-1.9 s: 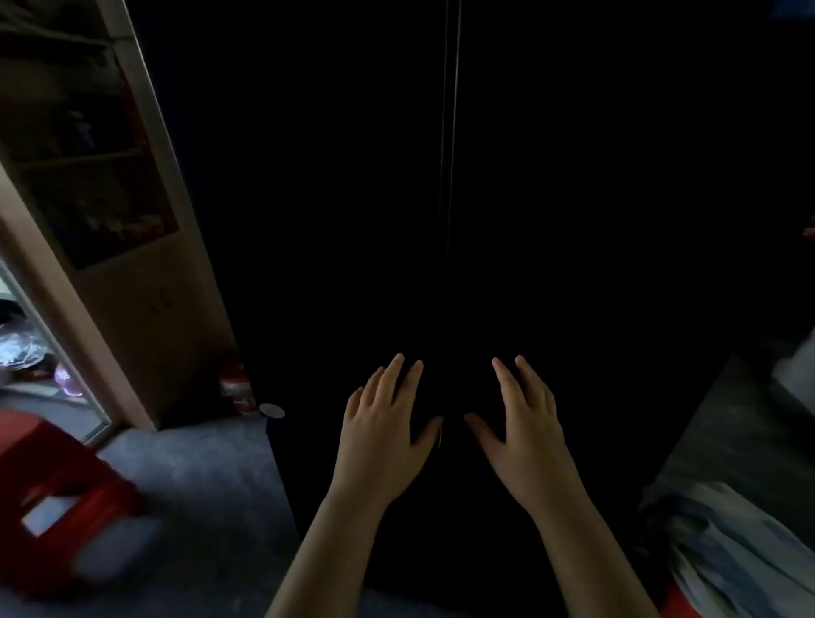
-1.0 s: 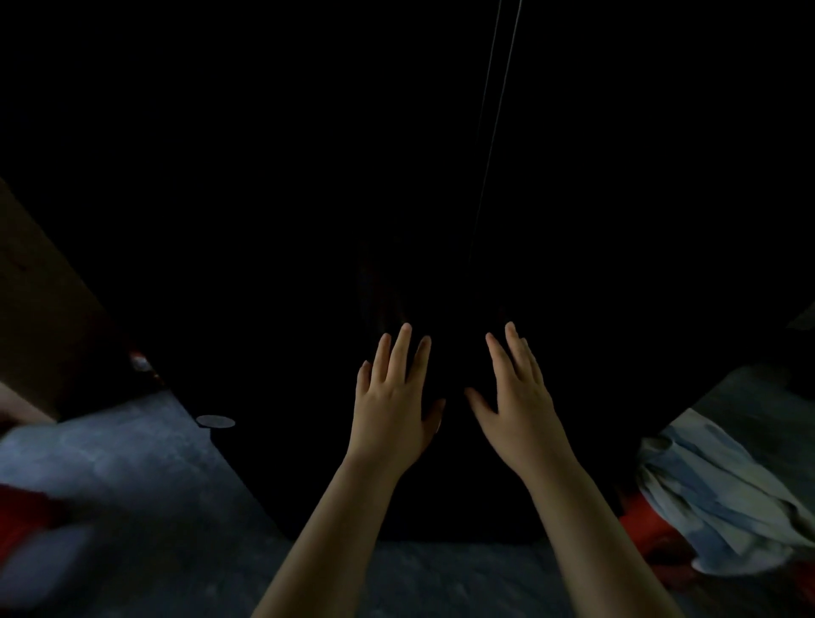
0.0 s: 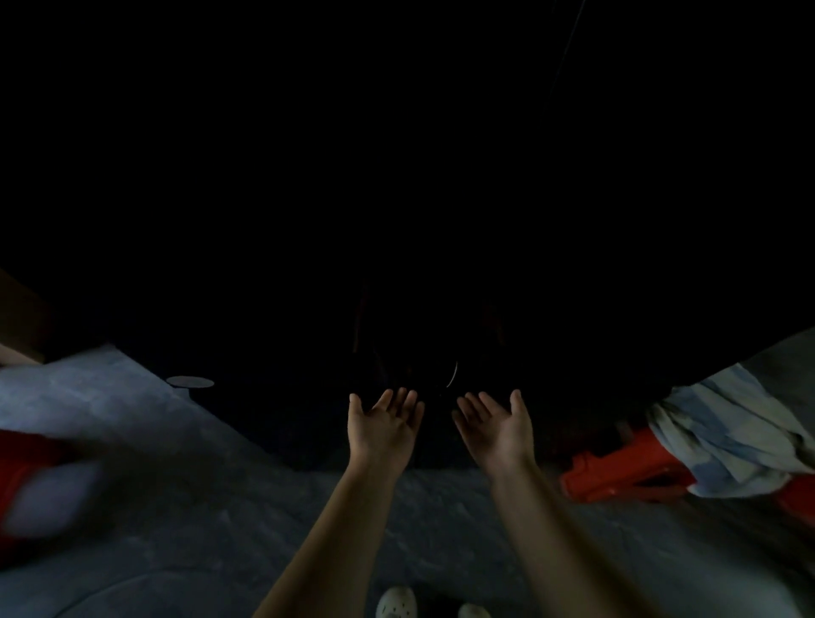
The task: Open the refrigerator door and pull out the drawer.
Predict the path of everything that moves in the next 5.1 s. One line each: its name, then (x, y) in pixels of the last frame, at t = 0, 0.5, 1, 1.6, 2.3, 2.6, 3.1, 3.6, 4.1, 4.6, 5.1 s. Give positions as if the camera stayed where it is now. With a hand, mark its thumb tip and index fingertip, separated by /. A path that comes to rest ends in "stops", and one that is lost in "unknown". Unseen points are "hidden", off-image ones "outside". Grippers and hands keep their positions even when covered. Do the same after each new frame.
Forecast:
black refrigerator door: (267, 166) (267, 166) (279, 221) (278, 229) (293, 238) (271, 271) (234, 329) (175, 462) (134, 308) (67, 373) outside
black refrigerator door: (662, 185) (662, 185) (631, 226) (627, 228) (658, 248) (660, 267) (695, 293) outside outside outside outside
left hand: (359, 393)/(397, 392) (361, 379)/(397, 385) (374, 364)/(401, 376) (373, 364)/(405, 373) (368, 383)/(393, 395) (353, 423)/(399, 426) (322, 487)/(376, 483) outside/(486, 561) (415, 575)/(422, 501) (475, 598)/(485, 520) (448, 596)/(441, 511)
right hand: (509, 391)/(476, 396) (492, 367)/(481, 380) (494, 362)/(471, 368) (498, 364)/(476, 376) (516, 404)/(491, 419) (535, 440)/(497, 448) (568, 483)/(527, 477) (527, 602)/(512, 560) (593, 603)/(589, 547) outside/(569, 588) outside/(577, 554)

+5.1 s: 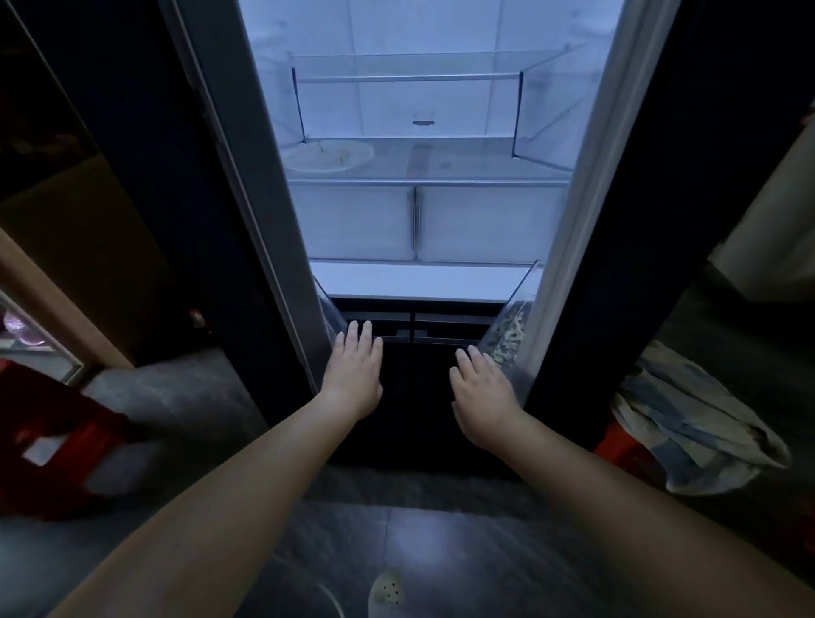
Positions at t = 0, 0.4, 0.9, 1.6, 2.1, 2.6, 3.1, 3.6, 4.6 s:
black refrigerator door: (204, 178) (187, 179) (144, 184) (110, 219) (90, 206) (81, 185) (83, 194) (178, 243) (178, 243)
black refrigerator door: (643, 191) (691, 205) (672, 230) (672, 230) (672, 230) (672, 230) (672, 230) (672, 230) (745, 185)
left hand: (378, 374)/(378, 330) (360, 380)/(349, 338) (342, 391)/(330, 347) (244, 443)/(232, 391) (147, 446)/(133, 406) (73, 427)/(50, 401) (88, 412)/(59, 382) (294, 329)/(291, 294) (529, 372)/(556, 334)
right hand: (454, 396)/(450, 355) (472, 406)/(476, 386) (428, 403)/(428, 365) (267, 404)/(248, 359) (196, 404)/(168, 364) (132, 399)/(102, 361) (136, 390)/(104, 351) (322, 336)/(322, 288) (536, 383)/(559, 342)

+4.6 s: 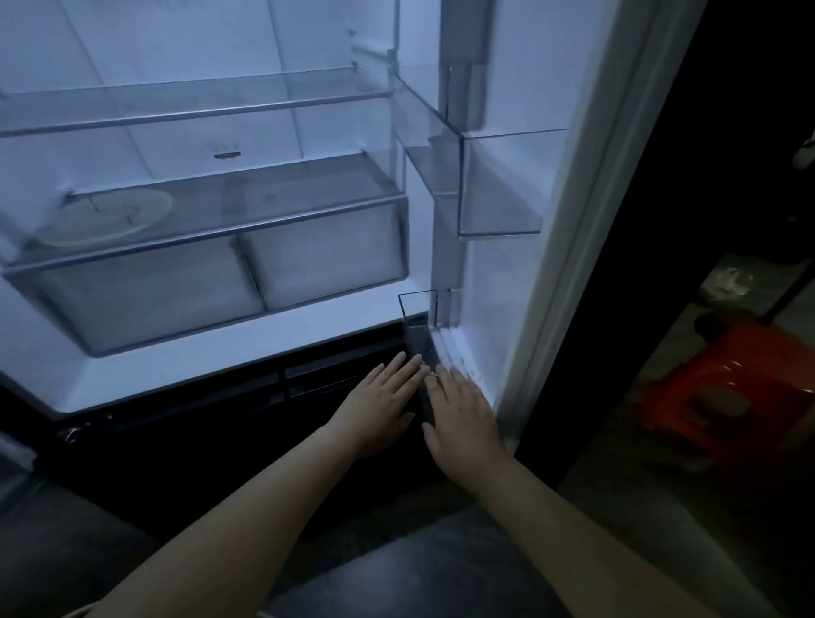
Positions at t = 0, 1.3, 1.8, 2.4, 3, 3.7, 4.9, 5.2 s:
black refrigerator door: (535, 191) (594, 189) (594, 187) (455, 302) stops
clear-fronted refrigerator drawer: (329, 255) (329, 255) (329, 255) (329, 255) (329, 255) (329, 255) (329, 255) (364, 267)
left hand: (414, 409)/(427, 361) (536, 388)/(561, 348) (542, 395)/(560, 352) (333, 320)/(324, 284) (204, 272)/(187, 231) (216, 269)/(201, 233) (164, 270)/(197, 269) (163, 271)/(197, 265)
right hand: (424, 421)/(432, 370) (587, 407)/(584, 356) (587, 404)/(587, 353) (385, 328)/(375, 280) (258, 263)/(248, 223) (272, 277)/(265, 238) (298, 236)/(290, 249) (297, 237)/(289, 249)

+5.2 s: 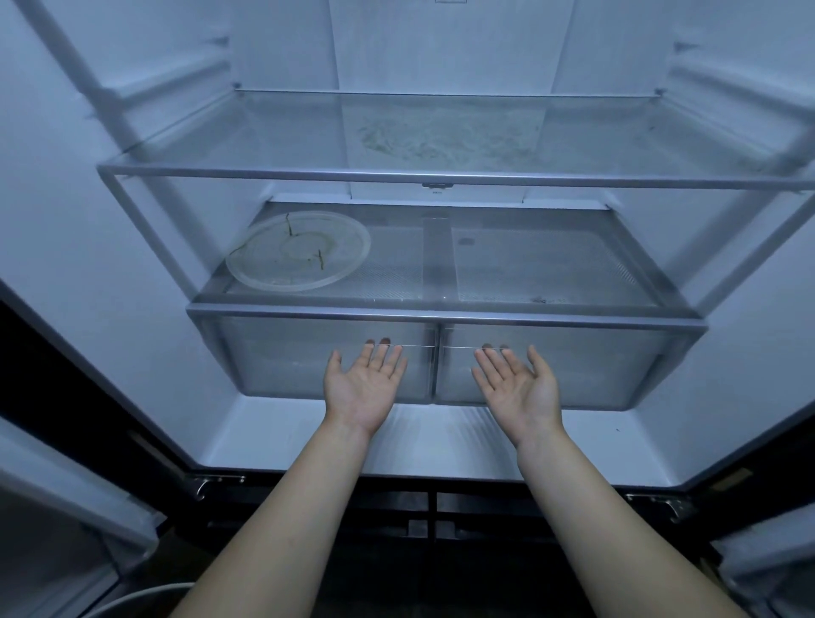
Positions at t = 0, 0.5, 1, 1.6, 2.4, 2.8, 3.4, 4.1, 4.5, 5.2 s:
clear-fronted refrigerator drawer: (325, 358) (320, 364) (316, 382) (311, 390) (312, 402) (307, 406) (304, 410) (311, 401) stops
clear-fronted refrigerator drawer: (563, 366) (568, 376) (578, 405) (581, 417) (593, 425) (596, 427) (597, 445) (607, 456) stops
left hand: (343, 347)/(379, 340) (340, 361)/(378, 355) (334, 391)/(376, 379) (334, 417)/(376, 406) (339, 454)/(381, 437) (337, 469)/(376, 449) (330, 485)/(366, 463) (328, 489)/(359, 467) (339, 551)/(313, 493) outside
right hand: (521, 348)/(496, 349) (527, 362)/(500, 361) (537, 394)/(504, 389) (538, 416)/(505, 410) (547, 447)/(516, 435) (545, 458)/(520, 445) (535, 488)/(520, 476) (505, 493)/(482, 478) (428, 522)/(410, 469) outside

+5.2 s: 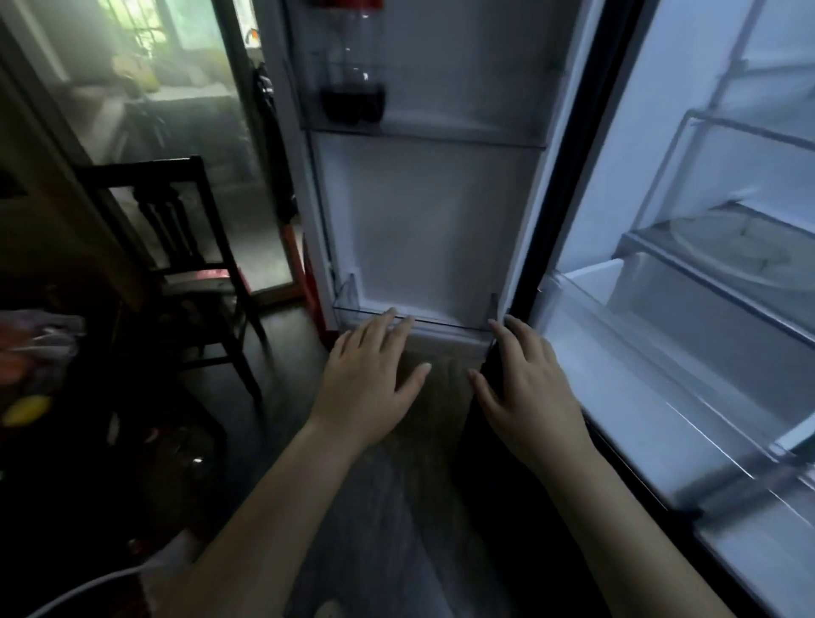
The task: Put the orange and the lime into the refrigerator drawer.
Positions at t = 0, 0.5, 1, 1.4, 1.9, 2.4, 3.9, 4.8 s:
green lime: hidden hidden hidden hidden hidden hidden (8, 364) (36, 374)
purple plastic bag of fruit: (32, 357) (32, 357) (32, 357) (32, 357) (32, 357) outside outside outside
left hand: (425, 362)/(407, 315) (201, 319)/(188, 290) (42, 364)/(15, 345) outside outside outside (7, 378)/(14, 387) (17, 371)/outside
right hand: (470, 369)/(493, 324) (241, 319)/(253, 265) (94, 354)/(98, 308) (28, 361)/(24, 324) (1, 346)/outside (6, 353)/outside (52, 369)/(38, 365) (37, 385)/(34, 367)

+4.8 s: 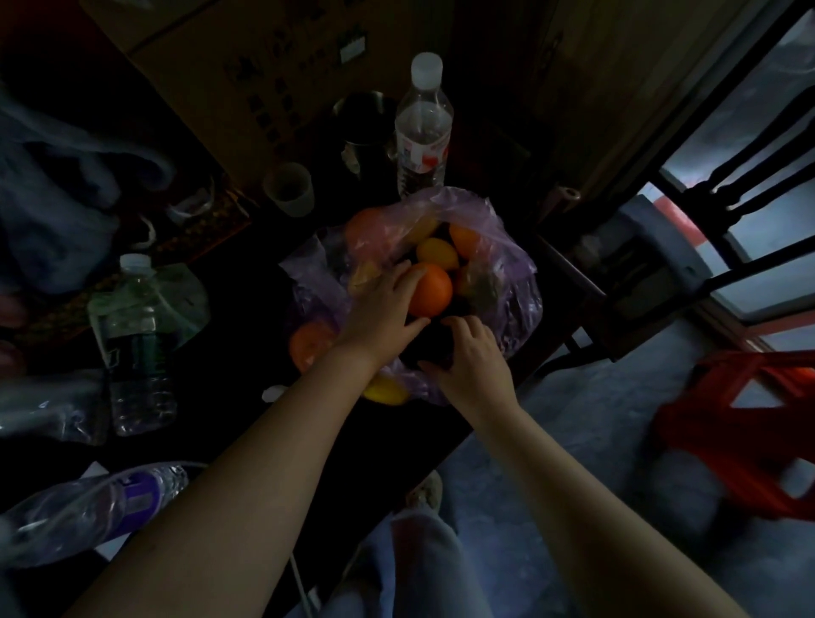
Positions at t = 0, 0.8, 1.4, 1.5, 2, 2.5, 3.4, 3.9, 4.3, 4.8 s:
orange: (427, 289) (408, 285) (316, 451) (290, 544) outside hidden hidden hidden hidden hidden
green lime: (436, 342) (442, 331) (401, 517) outside outside hidden hidden hidden hidden hidden
left hand: (429, 317)/(421, 263) (413, 315)/(400, 250) (334, 505)/(315, 410) (311, 610)/(287, 507) unknown
right hand: (421, 363)/(445, 322) (429, 358)/(457, 298) (382, 535)/(432, 460) outside/(415, 570) outside unknown

